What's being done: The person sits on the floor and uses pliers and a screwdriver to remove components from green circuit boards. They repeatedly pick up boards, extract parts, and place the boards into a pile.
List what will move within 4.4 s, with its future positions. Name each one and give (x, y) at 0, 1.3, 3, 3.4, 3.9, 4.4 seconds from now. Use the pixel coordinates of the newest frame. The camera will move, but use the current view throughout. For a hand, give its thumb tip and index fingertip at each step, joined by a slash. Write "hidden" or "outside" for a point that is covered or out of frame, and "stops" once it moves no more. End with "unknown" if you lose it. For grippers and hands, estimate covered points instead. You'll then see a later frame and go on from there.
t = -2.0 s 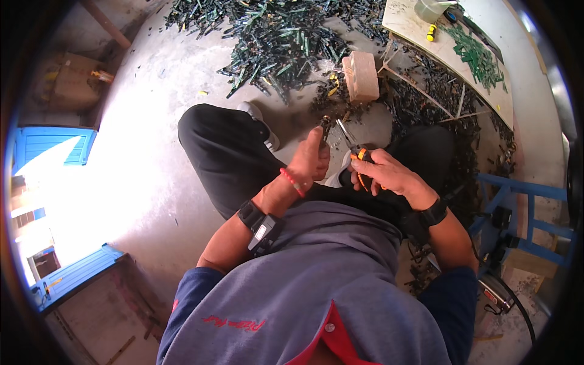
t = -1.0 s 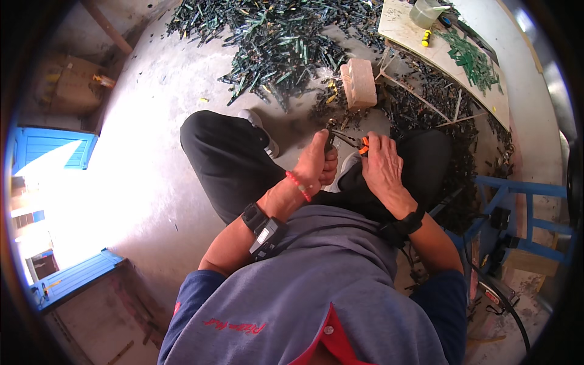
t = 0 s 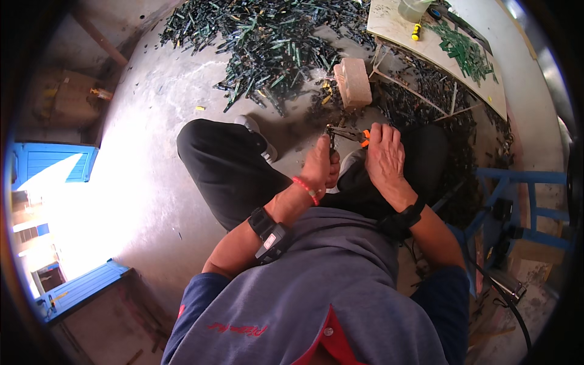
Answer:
orange and black needle-nose pliers: (364, 138) (355, 159) (360, 138) (360, 137) (353, 156) (362, 177)
narrow green circuit board strip: (330, 140) (310, 134) (328, 133) (327, 129) (328, 129) (339, 126)
left hand: (325, 135)/(328, 161) (304, 129)/(302, 158) (323, 128)/(325, 158) (325, 127)/(325, 157) (330, 132)/(332, 160) (335, 133)/(330, 154)
right hand: (377, 140)/(378, 128) (346, 175)/(350, 180) (370, 145)/(372, 138) (370, 142)/(372, 140) (350, 162)/(356, 165) (364, 183)/(361, 201)

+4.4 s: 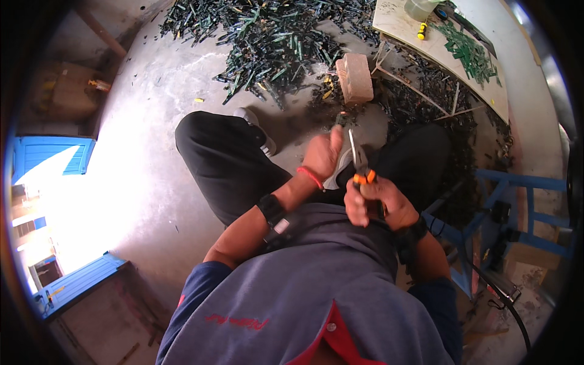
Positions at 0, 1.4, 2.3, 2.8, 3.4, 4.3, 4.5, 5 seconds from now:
orange and black needle-nose pliers: (364, 175) (363, 137) (356, 140) (347, 160) (357, 158) (363, 146) (363, 143) (362, 138)
narrow green circuit board strip: (340, 122) (332, 127) (328, 124) (326, 130) (323, 127) (329, 132) (331, 133) (332, 127)
left hand: (337, 129)/(331, 150) (328, 124)/(323, 155) (337, 125)/(335, 156) (327, 135)/(325, 158) (315, 121)/(315, 150) (323, 127)/(321, 156) (325, 127)/(324, 157) (329, 125)/(327, 156)
right hand: (366, 182)/(362, 199) (371, 146)/(375, 132) (363, 146)/(368, 142) (340, 175)/(347, 186) (349, 170)/(344, 174) (363, 155)/(370, 143) (364, 154)/(373, 138) (367, 149)/(373, 138)

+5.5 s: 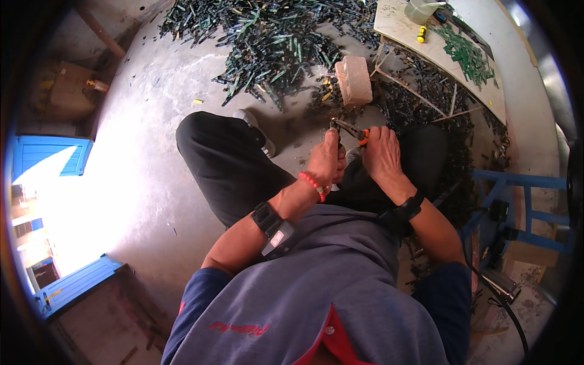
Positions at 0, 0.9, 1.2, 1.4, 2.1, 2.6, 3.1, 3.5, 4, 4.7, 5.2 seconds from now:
orange and black needle-nose pliers: (362, 137) (363, 143) (361, 139) (362, 135) (363, 134) (371, 130) (373, 133) (372, 135) (368, 133) (356, 145) (365, 183)
narrow green circuit board strip: (334, 129) (327, 114) (328, 116) (333, 117) (338, 114) (341, 118) (342, 130) (340, 129) (338, 122) (329, 122) (312, 115)
left hand: (331, 128)/(329, 156) (322, 114)/(322, 143) (325, 115)/(320, 146) (328, 115)/(324, 147) (339, 113)/(334, 146) (340, 118)/(335, 149) (337, 124)/(333, 152) (333, 122)/(332, 150) (336, 121)/(335, 151) (333, 123)/(335, 152) (317, 119)/(314, 144)
right hand: (370, 142)/(373, 137) (360, 153)/(367, 145) (362, 150)/(368, 138) (364, 149)/(370, 131) (363, 146)/(372, 133) (378, 137)/(383, 125) (381, 143)/(386, 125) (382, 143)/(385, 129) (379, 140)/(380, 134) (360, 151)/(365, 148) (355, 184)/(357, 202)

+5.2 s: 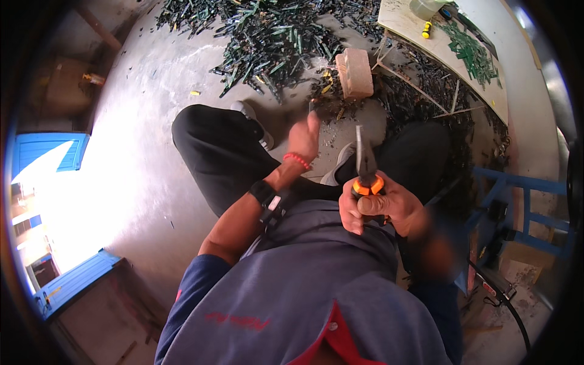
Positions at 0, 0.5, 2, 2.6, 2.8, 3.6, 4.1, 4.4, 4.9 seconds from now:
orange and black needle-nose pliers: (368, 182) (367, 140) (374, 107) (373, 112) (376, 117) (401, 100) (444, 50) (440, 47) (438, 40)
narrow green circuit board strip: (313, 109) (328, 121) (339, 138) (336, 139) (337, 138) (327, 132) (331, 90) (336, 64) (341, 40)
left hand: (318, 113)/(314, 139) (321, 113)/(323, 140) (331, 133)/(330, 159) (328, 135)/(324, 158) (327, 133)/(324, 158) (319, 131)/(315, 155) (324, 88)/(320, 112) (332, 62)/(328, 81) (333, 41)/(333, 61)
right hand: (358, 183)/(359, 202) (356, 145)/(356, 155) (352, 111)/(355, 115) (350, 118)/(349, 120) (358, 118)/(353, 115) (401, 98)/(395, 101) (438, 51)/(448, 58) (436, 45)/(451, 52) (432, 38)/(439, 43)

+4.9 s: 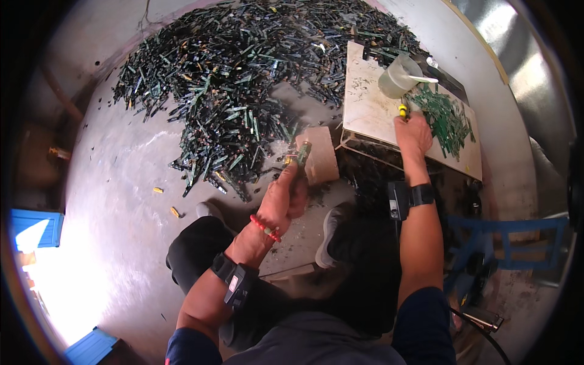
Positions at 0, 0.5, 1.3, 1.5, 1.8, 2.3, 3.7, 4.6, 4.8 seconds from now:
yellow and black screwdriver: (403, 110) (395, 133) (317, 154) (310, 160) (326, 143) (357, 135) (389, 160) (395, 161) (394, 163)
narrow green circuit board strip: (301, 161) (306, 163) (334, 183) (337, 190) (314, 170) (314, 163) (309, 163) (313, 167) (316, 169)
left hand: (292, 163)/(294, 191) (296, 164)/(300, 191) (290, 156)/(306, 191) (304, 164)/(308, 186) (287, 157)/(297, 186) (284, 156)/(293, 185) (288, 164)/(287, 185) (292, 166)/(287, 190) (294, 169)/(288, 192)
right hand: (403, 117)/(410, 120) (397, 149)/(388, 152) (326, 166)/(317, 158) (322, 172)/(314, 170) (329, 151)/(322, 153) (342, 152)/(342, 148) (396, 165)/(392, 153) (403, 166)/(397, 157) (399, 167)/(395, 158)

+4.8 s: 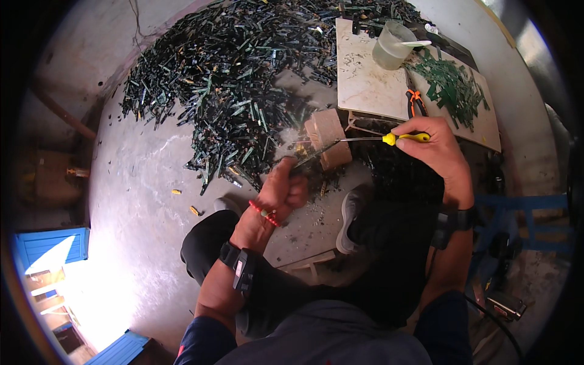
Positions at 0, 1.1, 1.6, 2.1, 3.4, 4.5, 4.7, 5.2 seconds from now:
yellow and black screwdriver: (391, 139) (388, 158) (383, 159) (376, 161) (376, 135) (350, 143) stops
narrow green circuit board strip: (315, 154) (311, 174) (306, 173) (302, 172) (311, 174) (312, 164) (315, 161) (317, 161)
left hand: (293, 157)/(288, 181) (295, 169)/(286, 189) (290, 168)/(282, 190) (288, 168)/(277, 189) (287, 164)/(280, 189) (277, 154)/(291, 175) (283, 155)/(297, 177) (293, 163)/(299, 188)
right hand: (401, 143)/(395, 134) (402, 154)/(394, 155) (397, 154)/(390, 158) (389, 159)/(384, 160) (386, 147)/(375, 134) (337, 157)/(333, 151) (338, 152)/(332, 146) (335, 152)/(329, 144)

